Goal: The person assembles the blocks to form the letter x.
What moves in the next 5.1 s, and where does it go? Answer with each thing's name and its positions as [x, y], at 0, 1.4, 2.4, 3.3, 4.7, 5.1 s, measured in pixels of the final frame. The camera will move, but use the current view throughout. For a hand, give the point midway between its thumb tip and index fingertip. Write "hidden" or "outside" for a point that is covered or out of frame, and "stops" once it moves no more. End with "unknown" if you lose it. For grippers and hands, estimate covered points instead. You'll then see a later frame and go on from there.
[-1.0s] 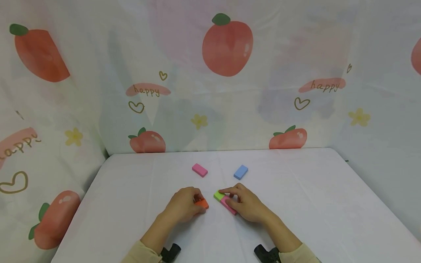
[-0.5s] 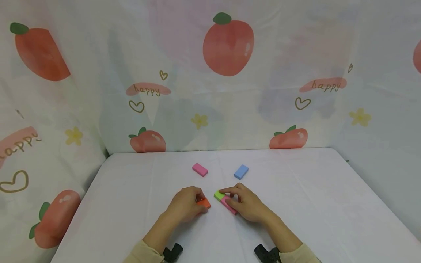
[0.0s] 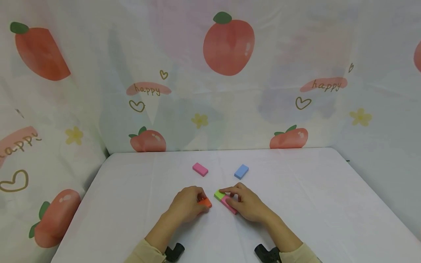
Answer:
orange rectangular block: [205, 204] [209, 203] [211, 202] [213, 201] [213, 202] [211, 205]
left hand: [215, 205] [219, 203] [221, 202] [222, 201] [223, 199] [223, 194]

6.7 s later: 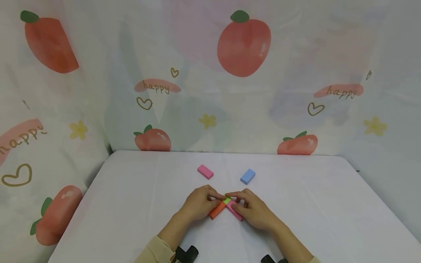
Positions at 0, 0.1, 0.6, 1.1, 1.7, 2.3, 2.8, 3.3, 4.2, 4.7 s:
right hand: [236, 199] [236, 199] [237, 197] [239, 195] [244, 188] [250, 178] [252, 175] stops

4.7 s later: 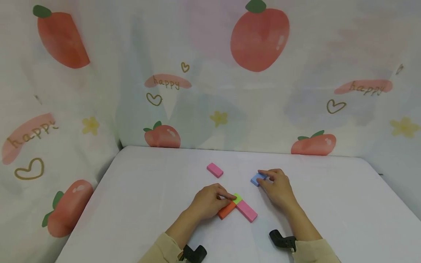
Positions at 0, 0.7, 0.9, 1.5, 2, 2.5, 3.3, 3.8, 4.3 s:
blue rectangular block: [259, 179] [258, 179] [258, 180] [257, 181] [256, 182] [254, 183] [253, 184] stops
right hand: [266, 175] [266, 176] [266, 177] [264, 178] [262, 180] [262, 180] [259, 182] stops

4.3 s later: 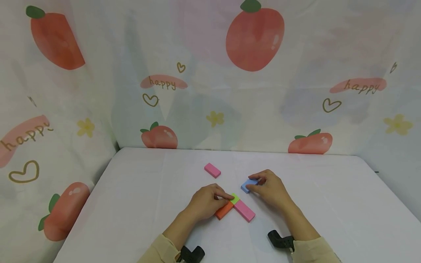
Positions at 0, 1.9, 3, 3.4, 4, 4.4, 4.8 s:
blue rectangular block: [249, 185] [245, 188] [245, 189] stops
right hand: [255, 182] [251, 185] [250, 186] [249, 186] stops

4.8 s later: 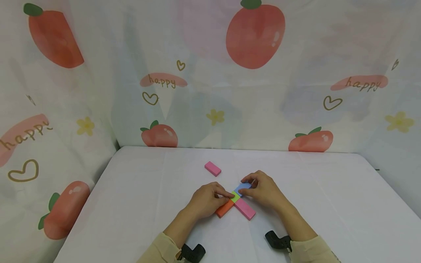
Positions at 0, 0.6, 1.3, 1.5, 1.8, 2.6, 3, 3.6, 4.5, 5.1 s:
right hand: [248, 187] [248, 187] [249, 185] [249, 185] [249, 184] [249, 187] [249, 191] [249, 197] [247, 202] [246, 201]

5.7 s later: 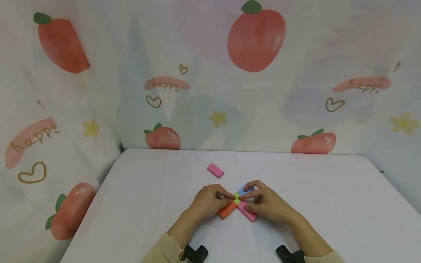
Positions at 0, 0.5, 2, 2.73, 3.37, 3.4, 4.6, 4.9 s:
left hand: [240, 199] [241, 199] [227, 176] [225, 170] [226, 171] stops

